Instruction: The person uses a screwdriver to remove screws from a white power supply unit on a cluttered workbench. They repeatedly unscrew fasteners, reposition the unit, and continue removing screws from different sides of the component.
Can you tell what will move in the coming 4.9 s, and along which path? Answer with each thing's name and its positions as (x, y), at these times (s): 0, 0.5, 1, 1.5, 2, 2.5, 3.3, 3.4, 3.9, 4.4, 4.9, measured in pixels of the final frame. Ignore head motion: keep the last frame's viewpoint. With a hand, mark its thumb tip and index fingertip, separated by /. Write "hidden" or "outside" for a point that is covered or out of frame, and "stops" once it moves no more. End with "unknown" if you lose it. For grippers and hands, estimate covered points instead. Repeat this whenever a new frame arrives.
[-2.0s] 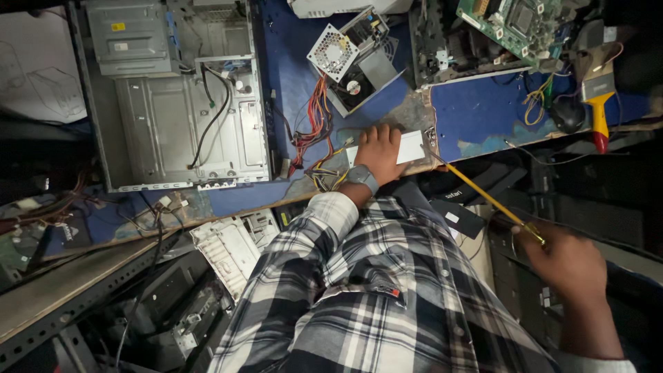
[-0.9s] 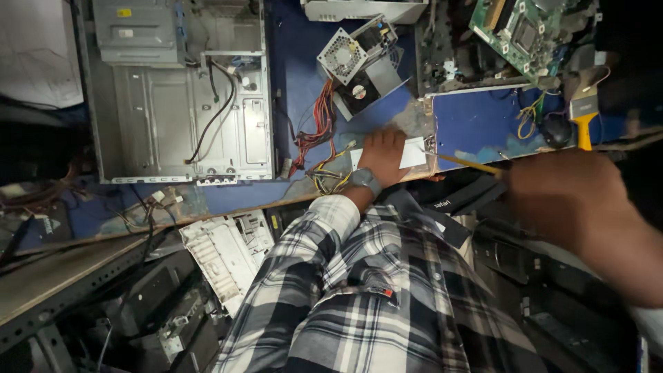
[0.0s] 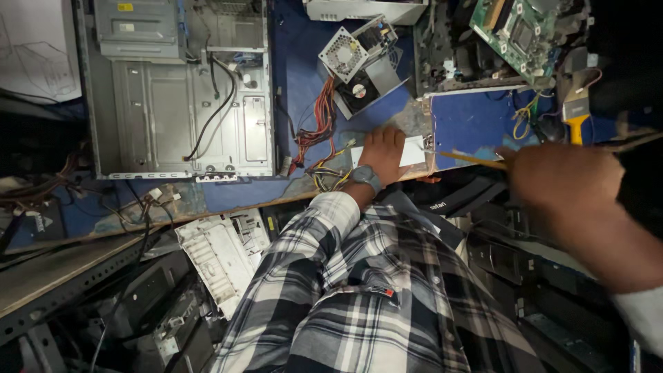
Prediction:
long yellow screwdriver: (477, 161) (467, 161) (483, 159) (479, 162) (485, 162) (477, 166) (520, 158) (495, 167) (442, 142) (439, 131) (421, 153)
left hand: (410, 165)/(401, 132) (409, 166)/(400, 133) (408, 166)/(401, 132) (407, 167)/(399, 136) (410, 165)/(401, 130) (410, 165)/(401, 131) (406, 171)/(396, 132) (401, 174)/(389, 133) (365, 179)/(357, 154) (348, 195)/(335, 174) (375, 196)/(373, 182)
right hand: (512, 168)/(546, 188) (500, 175)/(543, 175) (520, 187)/(555, 161) (523, 180)/(541, 170) (535, 190)/(551, 152) (531, 196)/(535, 191) (519, 212)/(535, 223) (491, 206)/(494, 216) (475, 139)/(470, 127) (473, 124)/(466, 114) (454, 138)/(447, 135)

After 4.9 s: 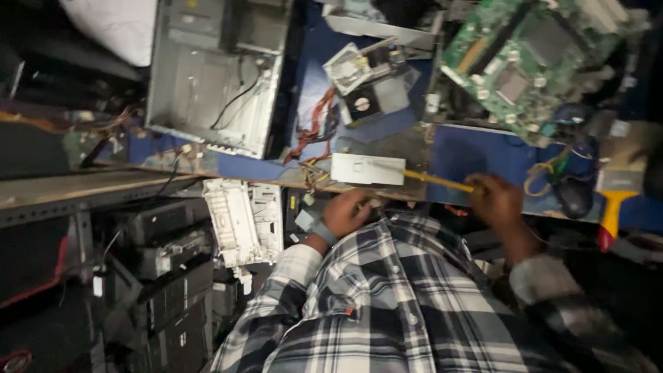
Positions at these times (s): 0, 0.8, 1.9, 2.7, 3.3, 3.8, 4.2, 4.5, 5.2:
long yellow screwdriver: (432, 179) (415, 120) (410, 176) (421, 192) (419, 202) (427, 204) (446, 216) (451, 219) (438, 217)
left hand: (372, 206)/(375, 192) (377, 200)/(381, 195) (328, 129)/(334, 125) (335, 143)/(341, 139) (345, 150)/(353, 145) (361, 164)/(364, 137) (377, 183)/(376, 140) (382, 182)/(381, 141) (387, 185)/(387, 148)
right hand: (472, 175)/(464, 169) (394, 198)/(390, 198) (445, 217)/(443, 201) (462, 221)/(445, 223) (458, 244)/(444, 245) (455, 254)/(441, 251) (471, 266)/(467, 263) (474, 269)/(478, 262) (463, 258)/(479, 250)

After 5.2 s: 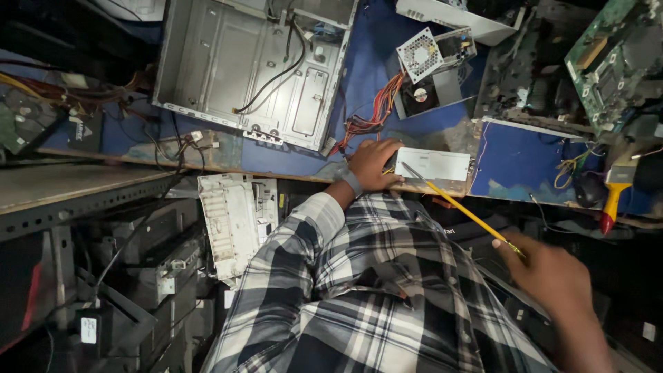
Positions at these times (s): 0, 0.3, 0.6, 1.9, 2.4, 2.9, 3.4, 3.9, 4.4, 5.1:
long yellow screwdriver: (464, 210) (464, 209) (466, 208) (447, 176) (447, 174) (446, 173) (446, 171) (445, 170) (439, 176) (481, 200)
right hand: (498, 248)/(504, 239) (500, 245)/(505, 235) (501, 245)/(506, 234) (488, 190)/(512, 202) (502, 187)/(517, 196) (488, 195)/(517, 189) (493, 187)/(506, 180) (502, 190)/(507, 184) (492, 204)/(487, 196) (510, 234)/(541, 239)

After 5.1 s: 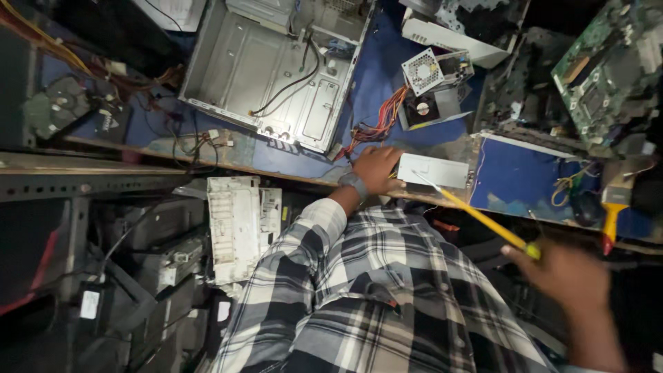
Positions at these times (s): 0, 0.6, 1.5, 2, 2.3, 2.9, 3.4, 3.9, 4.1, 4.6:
long yellow screwdriver: (481, 218) (460, 241) (457, 229) (457, 228) (455, 226) (380, 194) (342, 208) (348, 205) (346, 204) (337, 208)
white power supply unit: (433, 171) (427, 173) (418, 169) (420, 166) (437, 163) stops
left hand: (406, 187)/(406, 150) (387, 191)/(393, 150) (385, 170)/(371, 161) (387, 163)/(378, 159) (396, 164)/(395, 142) (384, 196)/(386, 199) (350, 207)/(353, 210) (358, 205)/(362, 209) (358, 204)/(362, 207) (351, 207)/(356, 210)
right hand: (510, 251)/(541, 259) (443, 274)/(445, 275) (455, 259)/(454, 263) (455, 257)/(456, 272) (457, 256)/(461, 274) (474, 185)/(480, 185) (521, 159)/(522, 154) (515, 161)/(519, 162) (518, 163)/(525, 168) (521, 157)/(525, 160)

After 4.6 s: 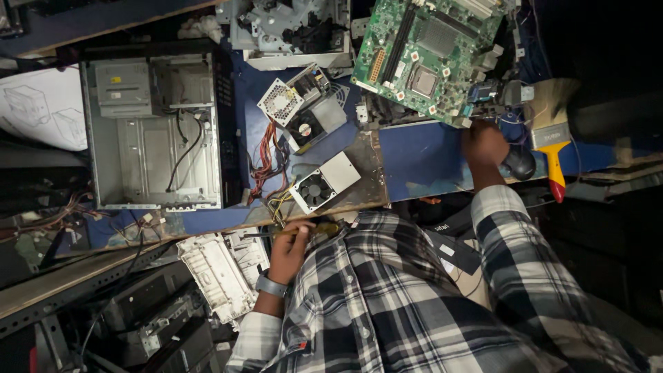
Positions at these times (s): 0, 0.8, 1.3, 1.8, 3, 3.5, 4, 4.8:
long yellow screwdriver: (293, 232) (311, 221) (350, 208) (343, 178) (382, 186) (384, 186) (396, 191) (450, 192)
left hand: (306, 228)/(314, 227) (330, 224)/(329, 216) (368, 215)/(367, 205) (370, 184)/(372, 180) (297, 163)/(301, 154) (303, 163)/(308, 156) (317, 166)/(324, 158) (365, 191)/(337, 152)
right hand: (460, 117)/(468, 117) (437, 131)/(439, 131) (377, 204)/(372, 204) (362, 221)/(353, 204) (420, 215)/(415, 204) (422, 216)/(415, 206) (431, 223)/(427, 216) (489, 228)/(499, 217)

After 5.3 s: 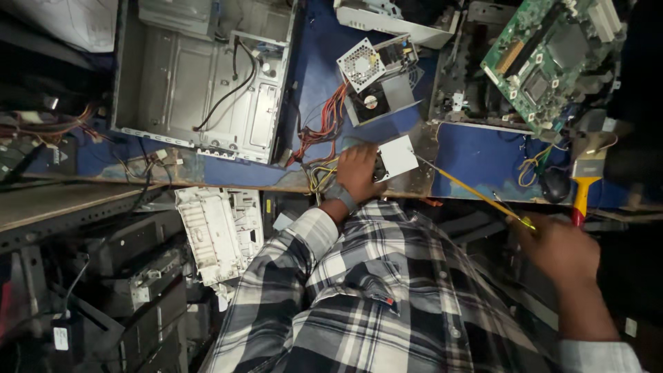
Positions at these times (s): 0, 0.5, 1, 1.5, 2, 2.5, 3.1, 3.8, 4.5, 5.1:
long yellow screwdriver: (478, 194) (483, 189) (487, 186) (460, 157) (465, 158) (468, 159) (468, 158) (463, 159) (414, 192) (361, 200)
left hand: (386, 184)/(378, 143) (387, 186)/(381, 143) (388, 185)/(382, 143) (392, 179)/(387, 136) (394, 182)/(393, 132) (391, 180)/(396, 130) (392, 180)/(397, 129) (388, 178)/(394, 131) (407, 179)/(416, 162) (364, 198)/(369, 199)
right hand: (512, 226)/(525, 220) (518, 219)/(531, 212) (519, 212)/(536, 206) (505, 171)/(507, 166) (497, 159)/(522, 161) (496, 177)/(521, 163) (501, 158)/(532, 169) (494, 173)/(509, 176) (437, 216)/(434, 210) (499, 144)/(504, 141)

